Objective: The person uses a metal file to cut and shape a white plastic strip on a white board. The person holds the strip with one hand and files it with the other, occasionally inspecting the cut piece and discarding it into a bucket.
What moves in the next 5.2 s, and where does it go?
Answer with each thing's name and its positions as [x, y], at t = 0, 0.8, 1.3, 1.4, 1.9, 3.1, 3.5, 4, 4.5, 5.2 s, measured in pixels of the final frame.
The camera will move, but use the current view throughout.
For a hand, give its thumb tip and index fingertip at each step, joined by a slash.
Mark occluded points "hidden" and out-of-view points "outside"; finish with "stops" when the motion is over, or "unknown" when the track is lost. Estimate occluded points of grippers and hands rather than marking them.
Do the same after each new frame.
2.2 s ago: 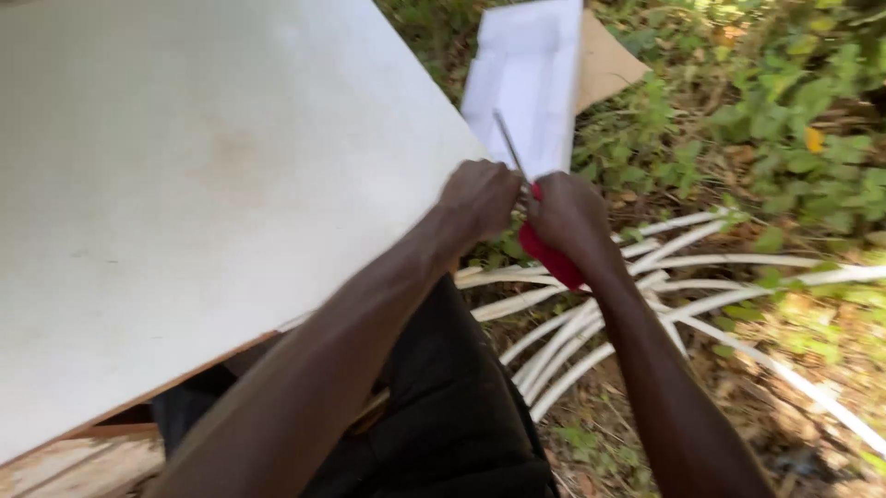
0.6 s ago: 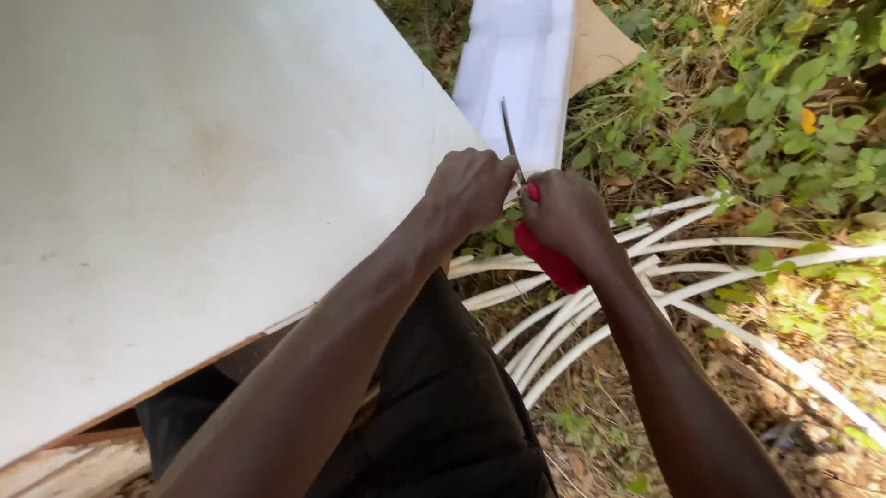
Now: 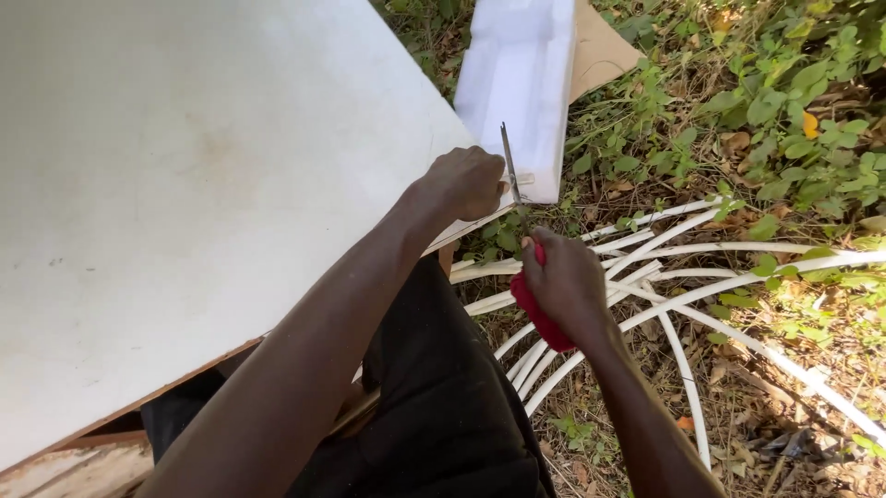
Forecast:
hacksaw blade with red cloth grip: [519, 201] [528, 183] [513, 173] [520, 182] [509, 176] [308, 248] [167, 352] [152, 368] [149, 379] [141, 357]
translucent plastic tube: [518, 180] [533, 185] [524, 182] [523, 181] [514, 178] [235, 282] [89, 429] [87, 470] [50, 479] outside
left hand: [502, 185]/[495, 181] [497, 197]/[494, 205] [497, 195]/[490, 206] [498, 190]/[492, 198] [494, 186]/[489, 190] [207, 237]/[243, 227] outside outside outside outside
right hand: [526, 248]/[524, 259] [530, 219]/[534, 237] [527, 209]/[532, 226] [526, 208]/[532, 227] [518, 212]/[523, 228] [303, 291]/[306, 295] [164, 422]/[171, 403] [159, 436]/[157, 415] [157, 432]/[153, 423] [150, 443]/[149, 419]

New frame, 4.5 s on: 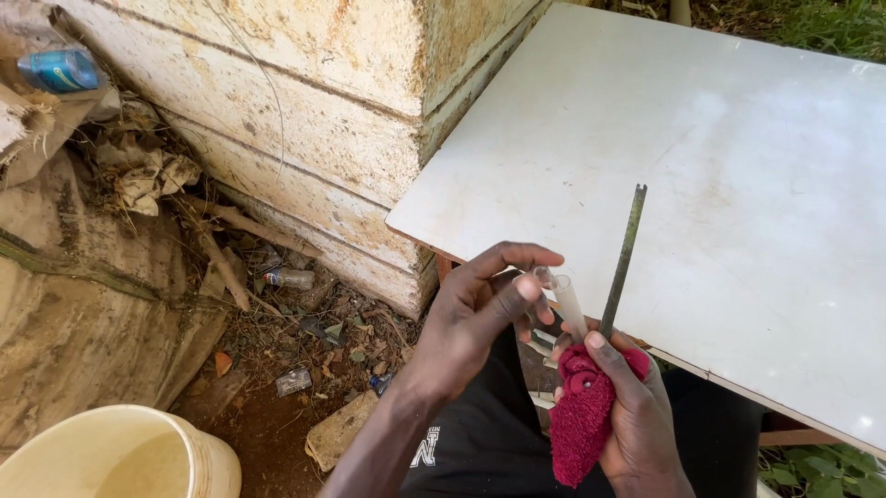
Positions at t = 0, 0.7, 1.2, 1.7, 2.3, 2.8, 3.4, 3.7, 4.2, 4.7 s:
hacksaw blade with red cloth grip: [613, 302] [657, 295] [646, 268] [593, 284] [579, 294] [480, 291] [364, 305] [366, 310] [374, 313] [426, 313]
translucent plastic tube: [569, 307] [557, 324] [541, 302] [517, 314] [509, 321] [427, 336] [331, 364] [334, 374] [339, 374] [369, 340]
short translucent tube piece: [540, 278] [490, 305] [475, 295] [460, 308] [421, 303] [223, 403] [123, 478] hidden hidden hidden
left hand: [530, 273]/[558, 267] [504, 318]/[514, 289] [486, 299]/[495, 278] [465, 290]/[465, 339] [418, 304]/[434, 288] [215, 397]/[228, 380] [114, 480]/[122, 470] [100, 488]/[111, 482] [130, 436]/[137, 426] [344, 354]/[358, 327]
right hand: [592, 335]/[571, 321] [604, 341]/[597, 324] [594, 316]/[593, 295] [549, 330]/[553, 313] [541, 338]/[545, 317] [457, 339]/[460, 326] [355, 356]/[360, 339] [359, 364]/[364, 349] [365, 364]/[367, 352] [413, 350]/[412, 342]

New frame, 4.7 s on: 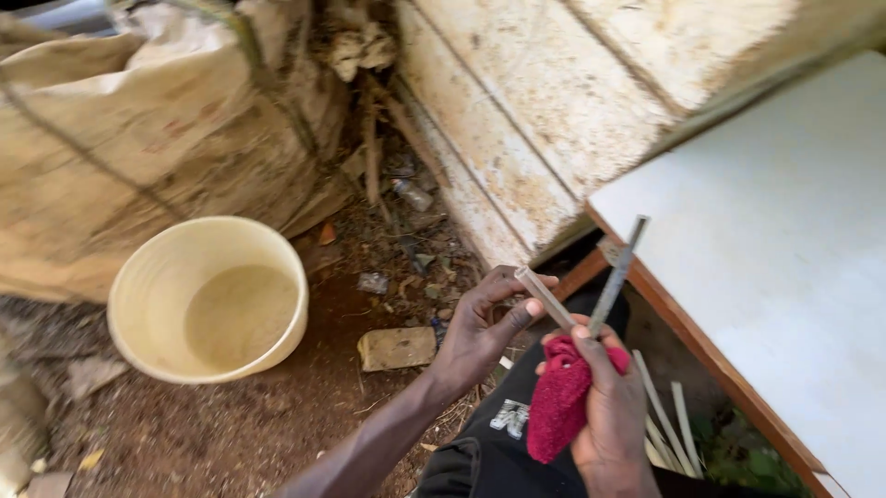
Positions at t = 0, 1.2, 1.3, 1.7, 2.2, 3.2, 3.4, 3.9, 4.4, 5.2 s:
hacksaw blade with red cloth grip: [605, 304] outside outside outside outside outside outside outside outside outside
translucent plastic tube: [547, 300] outside outside outside outside outside outside outside outside outside
left hand: [540, 303]/[555, 284] outside outside outside outside outside outside outside outside outside
right hand: [575, 330]/[570, 322] outside outside outside outside outside outside outside outside outside

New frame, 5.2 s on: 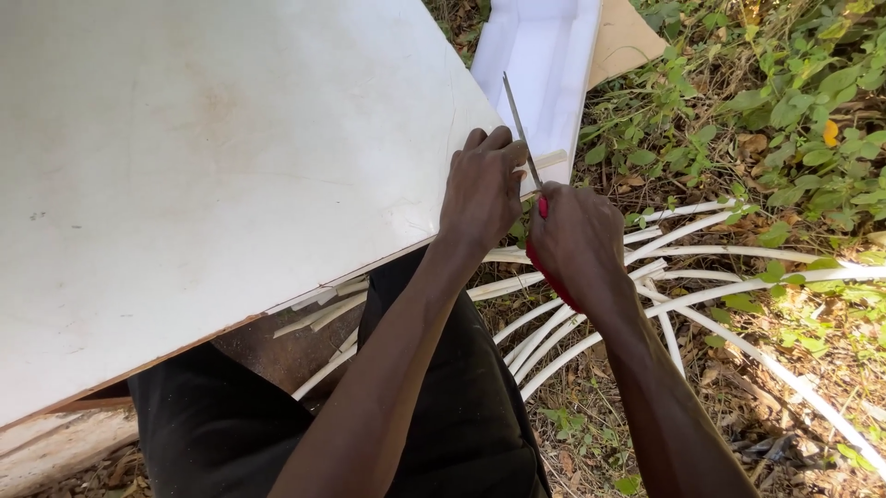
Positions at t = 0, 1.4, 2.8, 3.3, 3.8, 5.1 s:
right hand: [539, 204]/[539, 223] [538, 196]/[538, 210] [532, 193]/[534, 210] [532, 189]/[531, 205] [529, 190]/[530, 207] [526, 191]/[533, 213]

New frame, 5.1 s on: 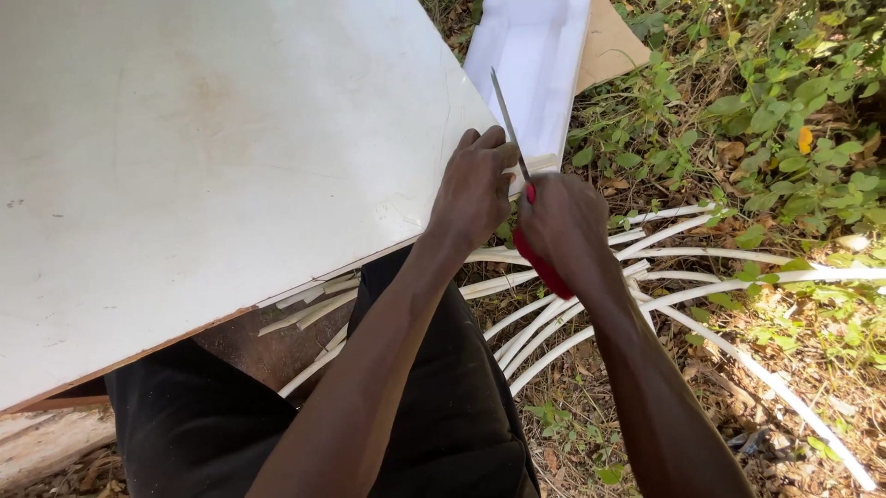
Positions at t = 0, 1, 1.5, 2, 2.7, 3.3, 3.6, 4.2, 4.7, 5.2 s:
hacksaw blade with red cloth grip: [518, 154] [527, 165] [530, 186] [533, 166] [530, 177] [538, 199] [536, 196] [535, 185] [531, 187] [538, 193]
left hand: [509, 177]/[513, 177] [512, 176]/[513, 178] [510, 178]/[516, 178] [511, 178]/[514, 180] [508, 175]/[515, 172] [513, 176]/[518, 171] [515, 177]/[515, 161] [514, 170]/[501, 164] [509, 170]/[505, 160] [510, 169]/[509, 159]
right hand: [523, 191]/[528, 213] [531, 209]/[535, 233] [537, 222]/[541, 245] [527, 208]/[539, 234] [531, 217]/[534, 239] [539, 239]/[545, 272] [543, 235]/[542, 267] [541, 226]/[537, 238] [544, 224]/[535, 243] [545, 228]/[543, 251]

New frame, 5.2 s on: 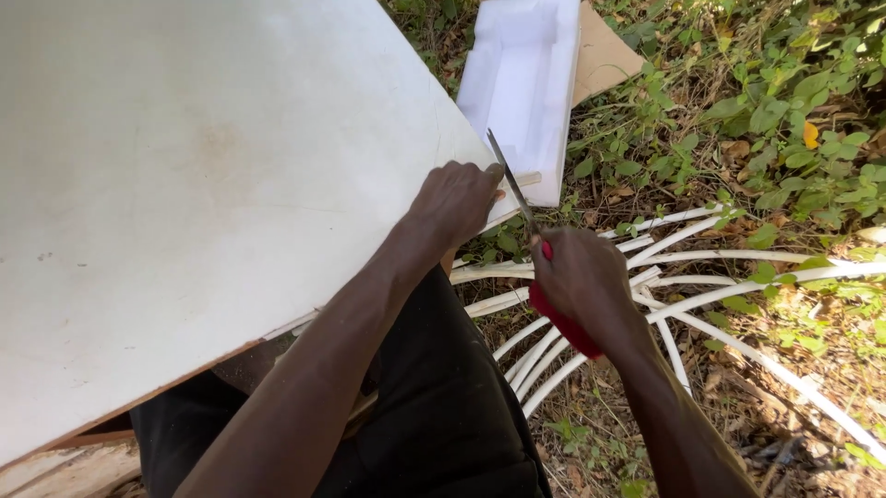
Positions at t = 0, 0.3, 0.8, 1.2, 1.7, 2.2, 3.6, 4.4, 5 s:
hacksaw blade with red cloth grip: [525, 208] [520, 200] [519, 208] [513, 207] [507, 173] [505, 172] [513, 199] [517, 216] [506, 180]
left hand: [496, 186]/[495, 177] [498, 193]/[493, 179] [496, 186]/[491, 177] [493, 188]/[492, 179] [494, 196]/[491, 185] [491, 190]/[492, 176] [494, 192]/[493, 190] [496, 195]/[485, 199] [493, 193]/[490, 196]
right hand: [533, 242]/[536, 264] [525, 235]/[533, 261] [529, 241]/[538, 271] [522, 242]/[525, 260] [509, 204]/[517, 233] [518, 202]/[516, 222] [523, 238]/[530, 261] [525, 248]/[531, 275] [510, 217]/[522, 240]

